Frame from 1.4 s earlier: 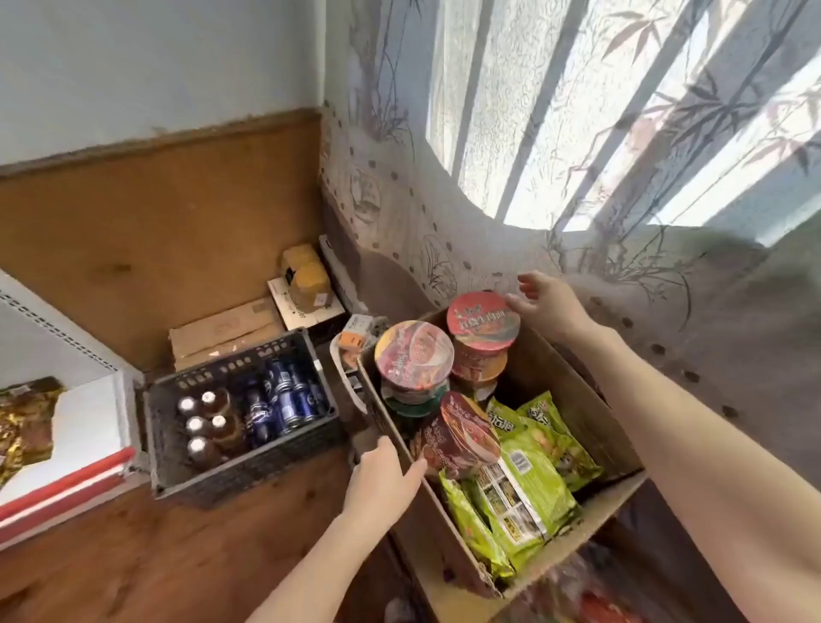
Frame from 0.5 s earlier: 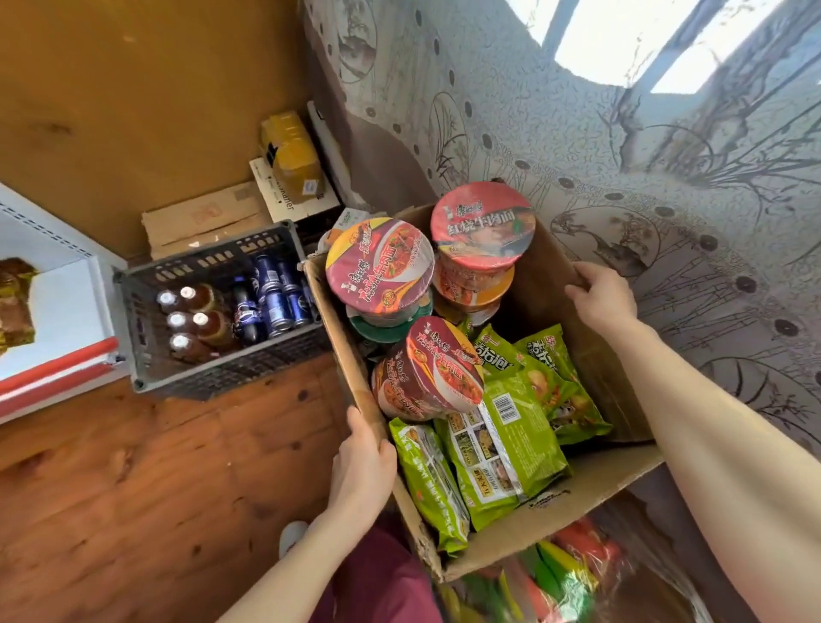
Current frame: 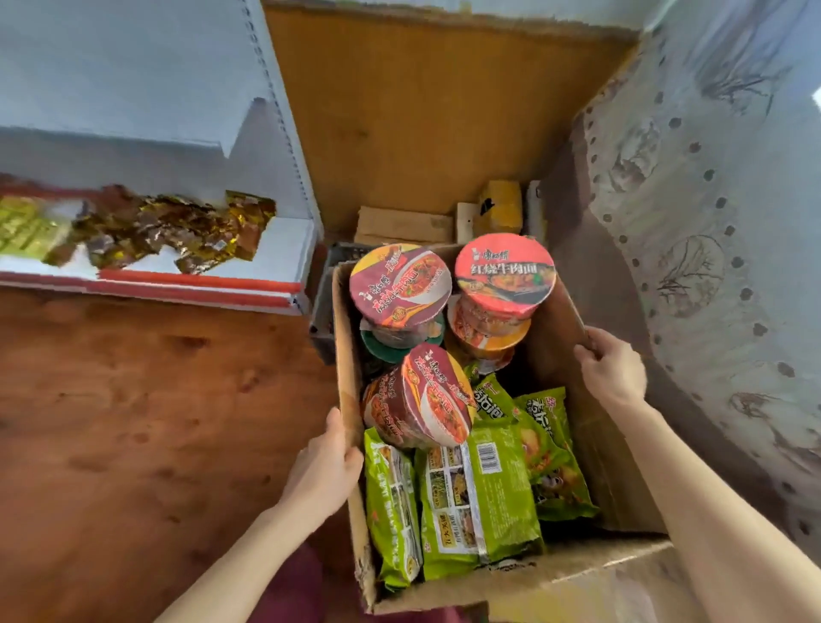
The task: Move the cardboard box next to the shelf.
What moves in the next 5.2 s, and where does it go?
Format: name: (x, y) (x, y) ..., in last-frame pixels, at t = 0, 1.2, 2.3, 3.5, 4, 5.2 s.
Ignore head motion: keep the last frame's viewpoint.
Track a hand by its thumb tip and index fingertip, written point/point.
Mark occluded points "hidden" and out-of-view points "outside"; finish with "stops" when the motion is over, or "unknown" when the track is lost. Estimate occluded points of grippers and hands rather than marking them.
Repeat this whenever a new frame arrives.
open cardboard box: (477, 424) outside outside hidden hidden hidden
left hand: (352, 439)/(332, 404) outside outside unknown
right hand: (578, 347)/(580, 327) outside outside unknown

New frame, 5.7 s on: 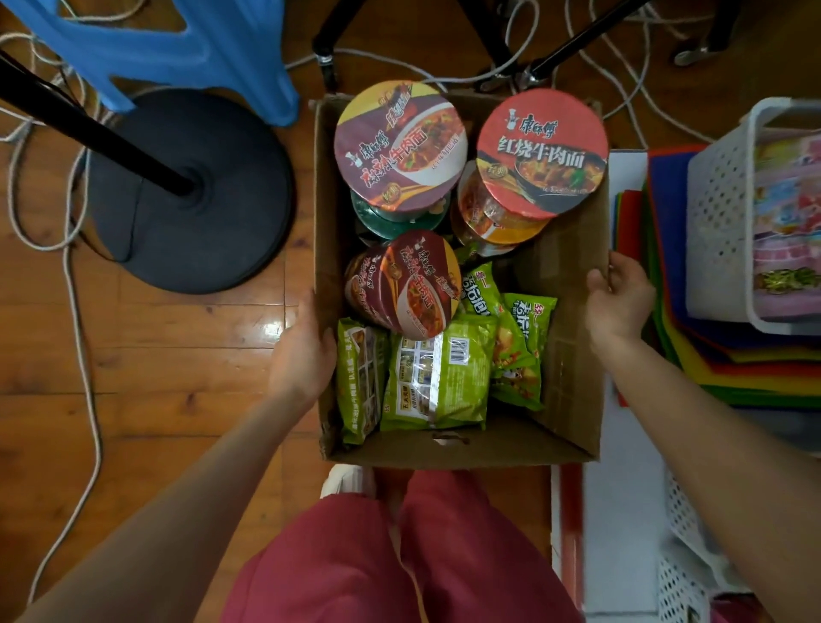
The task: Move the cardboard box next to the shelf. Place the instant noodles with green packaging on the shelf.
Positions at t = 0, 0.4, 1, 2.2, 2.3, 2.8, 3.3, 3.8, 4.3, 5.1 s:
left hand: (325, 327)/(314, 284) (325, 331)/(308, 286) (347, 334)/(339, 324) unknown
right hand: (597, 274)/(609, 253) (591, 271)/(603, 251) (457, 387)/(472, 388) unknown

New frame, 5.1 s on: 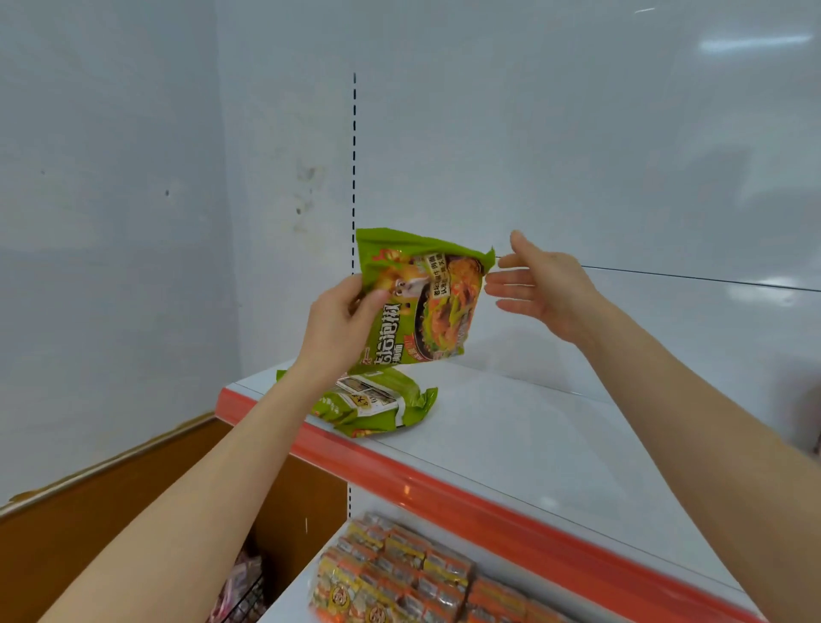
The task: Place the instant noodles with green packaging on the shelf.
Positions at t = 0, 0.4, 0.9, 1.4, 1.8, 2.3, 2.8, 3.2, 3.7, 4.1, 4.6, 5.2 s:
green instant noodle packet: (418, 303) (440, 295) (480, 320) (469, 328) (473, 331) (466, 328) stops
green instant noodle packet: (366, 401) (366, 401) (374, 396) (375, 395) (381, 394) (424, 346) (441, 332) (428, 345) (466, 318) (560, 306) (566, 349) (572, 353)
left hand: (383, 287)/(385, 296) (416, 271)/(424, 270) (342, 365)/(313, 377) (337, 364)/(327, 378) (340, 352)/(335, 360) (370, 289)/(374, 293) (371, 354)/(398, 300) (389, 326)/(388, 311) (422, 294)/(402, 260) (484, 420)/(452, 396) (490, 444)/(456, 424) (484, 433)/(455, 420)
right hand: (506, 234)/(495, 264) (443, 293)/(441, 250) (490, 314)/(502, 306) (476, 325)/(488, 322) (481, 332)/(491, 337) (447, 316)/(447, 314) (451, 314)/(448, 318) (466, 269)/(451, 289) (480, 306)/(486, 294) (583, 304)/(589, 296) (586, 348)/(594, 343) (600, 349)/(644, 375)

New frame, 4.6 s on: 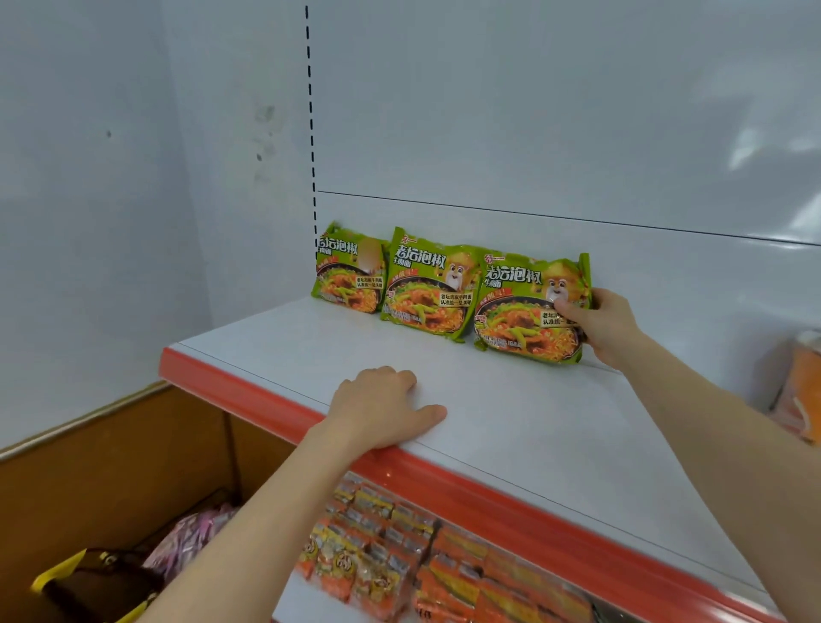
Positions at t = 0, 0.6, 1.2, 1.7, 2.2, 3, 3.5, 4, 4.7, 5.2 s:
green instant noodle packet: (531, 306) (533, 310) (504, 398) (499, 383) (534, 312) (523, 318) (528, 309) stops
left hand: (442, 403)/(411, 384) (436, 392)/(410, 379) (449, 413)/(405, 405) (477, 429)/(434, 446) (471, 419)/(423, 449) (471, 425)/(423, 452) (471, 425)/(422, 454) (472, 424)/(425, 453) (212, 548)/(196, 566) outside
right hand: (552, 305)/(562, 300) (564, 306)/(607, 332) (424, 304)/(431, 291) (526, 413)/(520, 374) (563, 291)/(560, 287) (524, 287)/(530, 278) (558, 289)/(547, 271) (538, 275)/(540, 260) (186, 335)/(190, 334) outside

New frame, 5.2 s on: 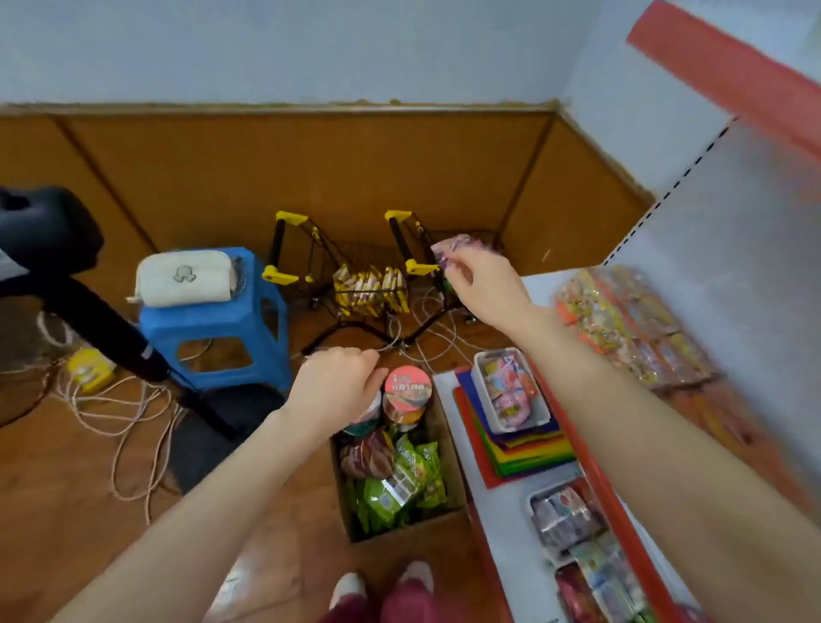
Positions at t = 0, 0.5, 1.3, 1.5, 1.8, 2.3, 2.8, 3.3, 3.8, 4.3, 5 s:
green instant noodle packet: (413, 460) (413, 460) (410, 462) (410, 463) (411, 463) (417, 452) (440, 399) (593, 280) outside outside outside
green instant noodle packet: (393, 491) (393, 491) (394, 491) (393, 491) (390, 489) (383, 479) (382, 412) (431, 290) (611, 116) outside outside
left hand: (379, 378)/(361, 385) (374, 460)/(366, 460) (387, 508)/(373, 512) (386, 509)/(372, 513) (378, 508)/(372, 518) (371, 485)/(372, 485) (364, 405)/(367, 401) (403, 250)/(408, 242) outside outside outside
right hand: (450, 265)/(446, 258) (432, 428)/(434, 426) (424, 469)/(429, 464) (426, 468)/(428, 468) (423, 466)/(423, 467) (431, 442)/(431, 440) (461, 383)/(461, 383) (671, 232)/(664, 223) outside outside outside

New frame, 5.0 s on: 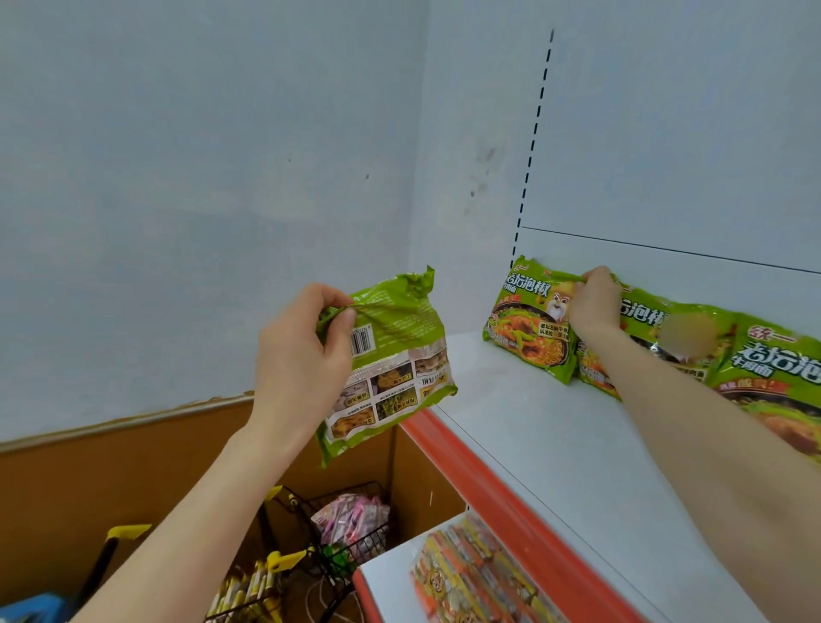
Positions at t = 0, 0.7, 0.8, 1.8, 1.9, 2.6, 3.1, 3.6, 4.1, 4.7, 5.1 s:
green instant noodle packet: (536, 319) (525, 333) stops
green instant noodle packet: (385, 360) (394, 353) (414, 354) (452, 314) (458, 307) (580, 316) (532, 287) (618, 341) (622, 357) (632, 367) (641, 365)
left hand: (348, 308)/(353, 305) (373, 277)/(379, 276) (391, 276)/(394, 274) (466, 351)/(468, 284) (497, 377)/(502, 305) (532, 389)/(505, 365) (496, 322)/(485, 283) (539, 395)/(526, 374) (520, 430)/(502, 453) (527, 423)/(517, 437) (427, 466)/(414, 470)
right hand: (590, 285)/(588, 282) (501, 246)/(500, 246) (463, 263)/(467, 244) (467, 221)/(494, 248) (481, 257)/(518, 247) (643, 301)/(651, 272) (611, 265)/(641, 194) (648, 318)/(670, 312) (660, 347)/(695, 338) (655, 326)/(692, 281) (426, 307)/(431, 287)

